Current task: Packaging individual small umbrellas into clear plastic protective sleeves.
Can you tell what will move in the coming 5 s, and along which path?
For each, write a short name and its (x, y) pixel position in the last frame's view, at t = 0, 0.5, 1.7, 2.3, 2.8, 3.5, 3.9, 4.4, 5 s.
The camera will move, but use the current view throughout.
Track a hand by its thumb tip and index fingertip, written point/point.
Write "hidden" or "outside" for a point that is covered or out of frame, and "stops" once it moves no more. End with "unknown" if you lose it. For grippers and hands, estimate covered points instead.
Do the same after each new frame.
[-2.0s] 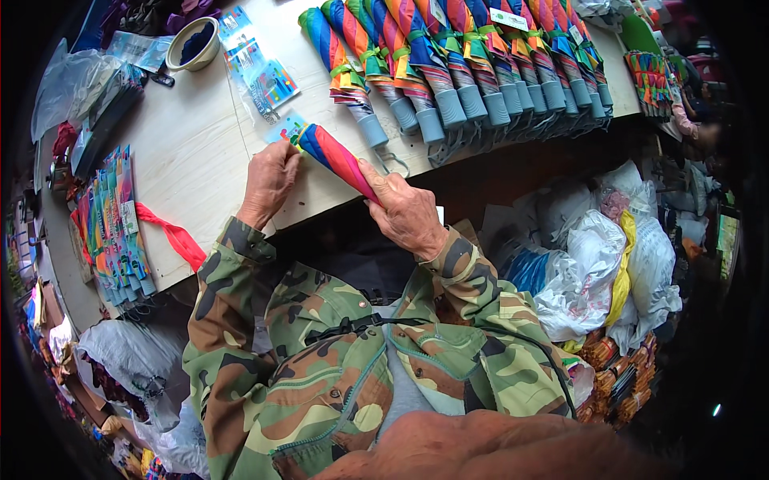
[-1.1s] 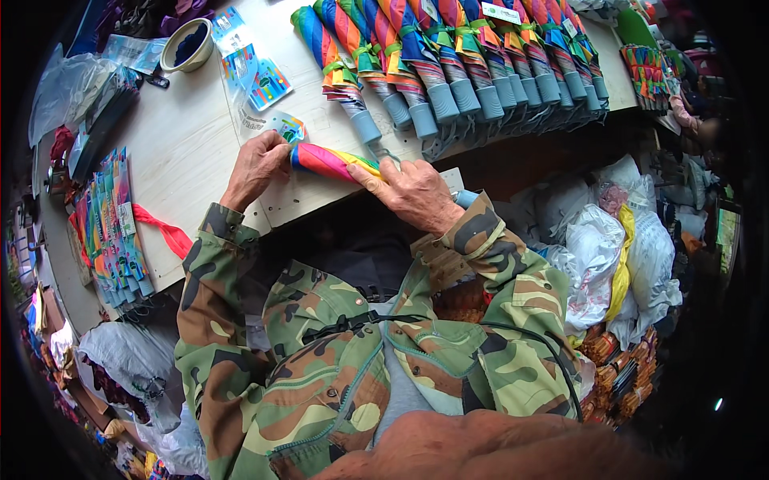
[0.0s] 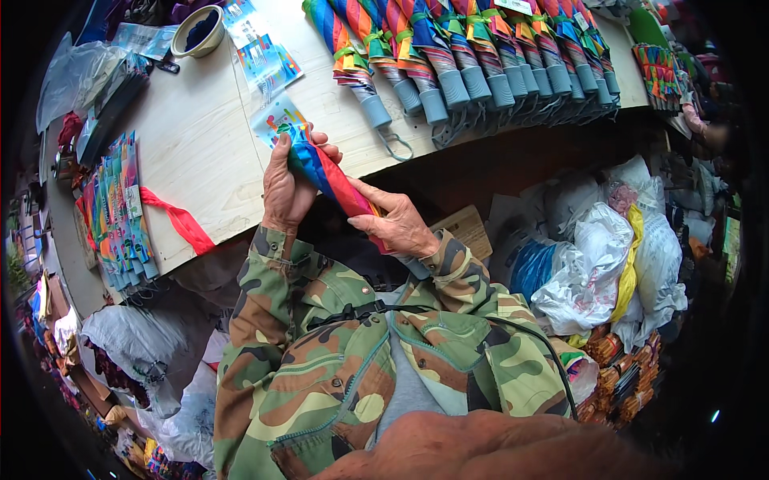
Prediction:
rainbow folded umbrella: (351, 200) (343, 213) (323, 219) (323, 217) (320, 216) (322, 218) (323, 216) (320, 212) (294, 200)
clear printed plastic sleeve: (267, 96) (265, 123) (259, 148) (260, 149) (252, 143) (248, 138) (251, 137) (260, 141) (246, 161)
left hand: (280, 136)/(310, 126) (301, 142)/(308, 143) (314, 183)/(315, 184) (315, 183)/(319, 188) (295, 163)/(303, 171) (289, 171)/(300, 166) (293, 172)/(303, 166) (320, 188)/(325, 182) (299, 175)/(309, 167)
right hand: (355, 224)/(347, 179) (331, 224)/(323, 191) (329, 234)/(332, 200) (323, 247)/(334, 208) (337, 233)/(339, 213) (349, 206)/(346, 206) (332, 217)/(340, 206) (328, 215)/(335, 201) (345, 256)/(361, 212)

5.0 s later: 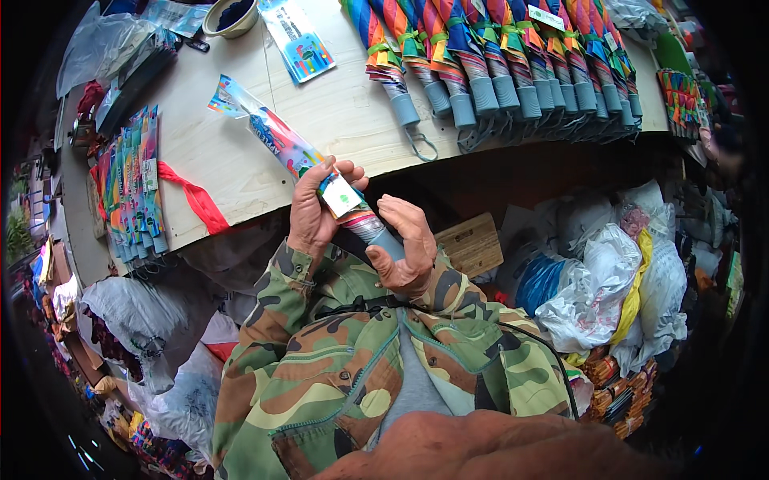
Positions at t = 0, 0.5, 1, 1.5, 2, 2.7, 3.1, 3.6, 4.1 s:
rainbow folded umbrella: (327, 186) (241, 158) (159, 168) (162, 154) (161, 161) stops
clear printed plastic sleeve: (282, 142) (234, 134) (159, 153) (161, 142) (161, 149) stops
rainbow folded umbrella: (381, 54) (381, 54) (381, 54) (381, 54) (385, 53) (376, 150) (400, 179) (401, 176) (360, 183)
left hand: (324, 164)/(335, 158) (275, 200)/(281, 210) (173, 206)/(160, 186) (176, 140)/(175, 143) (193, 148)/(193, 138) (385, 203)/(380, 189) (385, 224)/(391, 215) (384, 238)/(353, 224) (343, 119)/(335, 126)
right hand: (365, 248)/(385, 207) (315, 231)/(326, 189) (319, 225)/(327, 200) (337, 214)/(347, 197) (398, 127)/(414, 98) (428, 108)/(423, 95) (452, 98)/(423, 68) (376, 130)/(377, 123) (343, 195)/(349, 178)

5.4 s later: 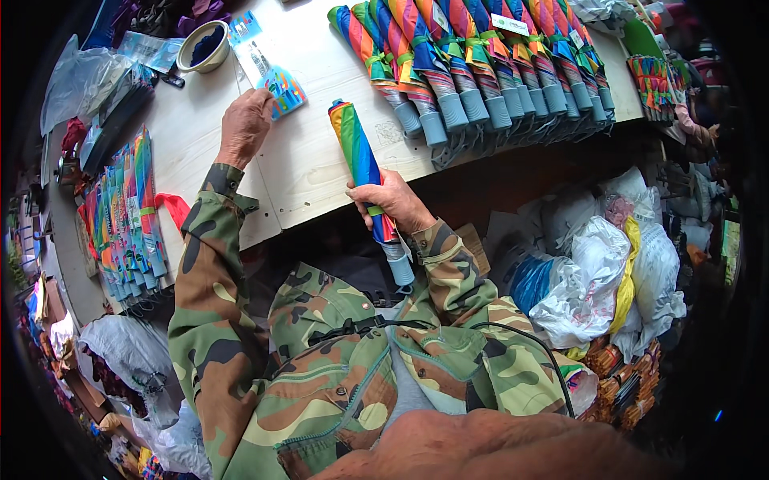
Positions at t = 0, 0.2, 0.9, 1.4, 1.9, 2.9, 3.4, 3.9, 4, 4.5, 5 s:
rainbow folded umbrella: (371, 192) (374, 189) (379, 191) (391, 194) (376, 211) (357, 236) (350, 231) (339, 240) (339, 240) (335, 240) (325, 230)
clear printed plastic sleeve: (262, 66) (272, 81) (279, 106) (287, 104) (279, 106) (285, 141) (307, 139) (282, 157) (282, 157) (282, 170) (279, 164)
left hand: (275, 102)/(272, 102) (299, 132)/(292, 133) (312, 155)/(315, 162) (318, 153)/(322, 161) (309, 153)/(304, 164) (288, 180)/(332, 161) (307, 191)/(344, 181) (315, 186)/(325, 194) (313, 188)/(325, 195) (334, 225)/(322, 197) (285, 188)/(319, 185)
right hand: (353, 191)/(352, 189) (356, 186)/(357, 183) (381, 208)/(382, 165) (399, 205)/(383, 177) (383, 222)/(371, 192) (358, 228)/(343, 227) (348, 214)/(336, 216) (347, 265)/(345, 242) (348, 252)/(354, 235) (345, 252)/(358, 244) (332, 245)/(345, 240)

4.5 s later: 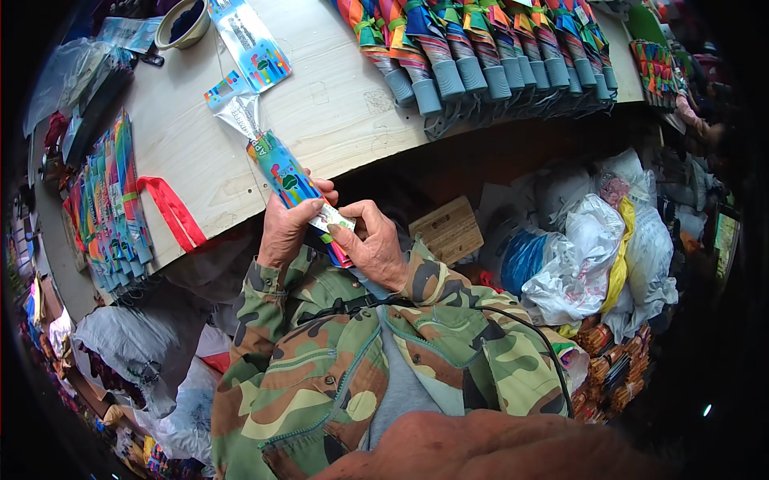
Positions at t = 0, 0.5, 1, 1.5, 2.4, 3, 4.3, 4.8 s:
rainbow folded umbrella: (320, 217) (307, 208) (287, 203) (295, 163) (140, 187) (143, 175) (137, 181) (137, 181)
clear printed plastic sleeve: (261, 144) (254, 138) (229, 136) (280, 133) (137, 172) (141, 160) (135, 168) (135, 168)
rainbow folded umbrella: (422, 28) (422, 28) (422, 28) (422, 28) (422, 28) (422, 28) (297, 133) (369, 171)
left hand: (320, 200)/(308, 170) (267, 163)/(303, 158) (256, 156)/(277, 154) (332, 194)/(352, 188) (158, 211)/(142, 216) (156, 168)/(155, 166) (318, 137)/(328, 133) (348, 227)/(353, 194)
right hand: (332, 229)/(346, 219) (318, 221)/(332, 215) (308, 235)/(308, 199) (303, 226)/(321, 174) (292, 217)/(295, 202) (303, 214)/(307, 203) (350, 201)/(353, 166) (399, 88)/(377, 62)

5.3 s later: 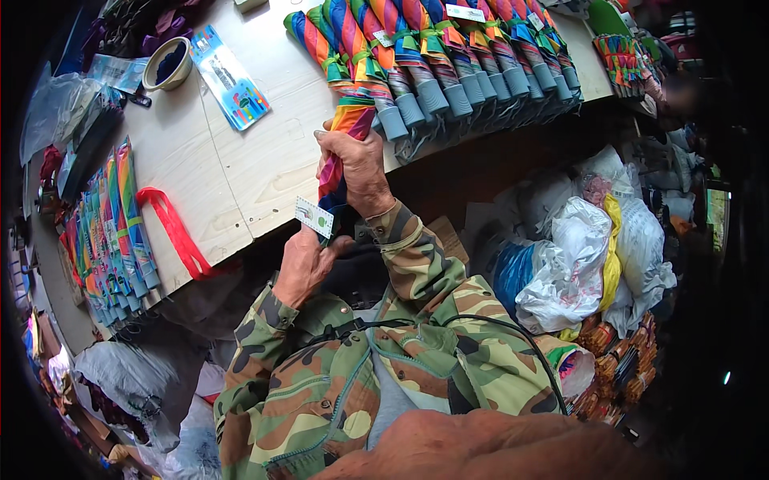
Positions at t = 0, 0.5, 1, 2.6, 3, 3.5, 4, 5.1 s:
rainbow folded umbrella: (335, 186) (312, 220) (338, 193) (343, 184) (343, 187) (340, 192) (333, 196) (321, 215)
clear printed plastic sleeve: (226, 78) (226, 78) (220, 76) (241, 113) (240, 110) (239, 110) (238, 112) (233, 120)
left hand: (348, 242)/(327, 226) (305, 189)/(315, 187) (257, 123)/(243, 108) (269, 149)/(270, 154) (269, 145)/(270, 154) (271, 145)/(266, 153) (262, 140)/(265, 154) (242, 167)/(250, 168)
right hand: (322, 134)/(325, 126) (309, 248)/(305, 241) (322, 203)/(325, 197) (343, 197)/(337, 152) (355, 199)/(329, 170) (351, 202)/(325, 173) (343, 205)/(318, 178) (335, 223)/(312, 199)

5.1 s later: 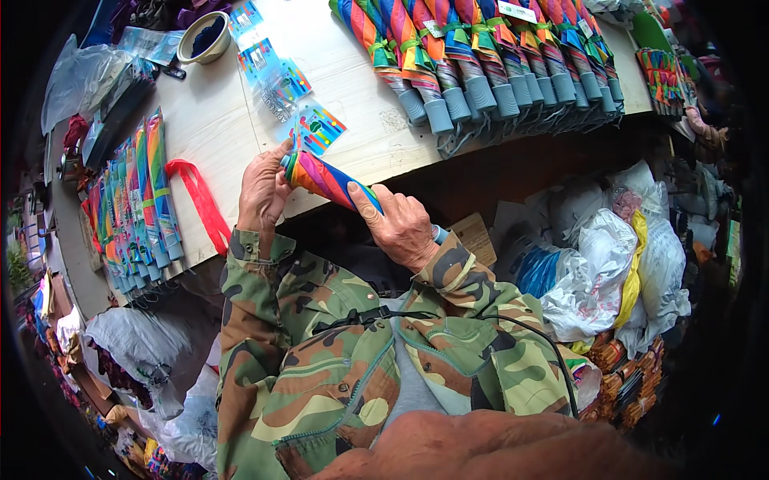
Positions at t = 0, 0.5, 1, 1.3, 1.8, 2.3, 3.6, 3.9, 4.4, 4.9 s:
rainbow folded umbrella: (361, 200) (385, 204) (387, 204) (366, 190) (372, 134) (358, 194) (360, 209) (356, 216) (348, 230) (347, 225)
clear printed plastic sleeve: (276, 96) (278, 98) (269, 145) (253, 138) (234, 139) (233, 170) (232, 167) (237, 156) (240, 157) (259, 157)
clear printed plastic sleeve: (292, 94) (275, 124) (275, 124) (275, 124) (265, 95) stops
left hand: (283, 143)/(290, 145) (309, 161)/(295, 150) (325, 208)/(320, 196) (297, 187)/(295, 181) (275, 191)/(274, 183) (290, 187)/(290, 183) (280, 173)/(280, 177) (280, 172)/(261, 172) (272, 173)/(294, 166) (270, 186)/(308, 157)
right hand: (372, 209)/(354, 183) (392, 221)/(384, 181) (396, 224)/(389, 181) (375, 211)/(363, 169) (373, 150)/(364, 113) (366, 213)/(349, 173) (370, 218)/(343, 197) (369, 226)/(344, 203) (362, 241)/(344, 207) (359, 239)/(332, 218)

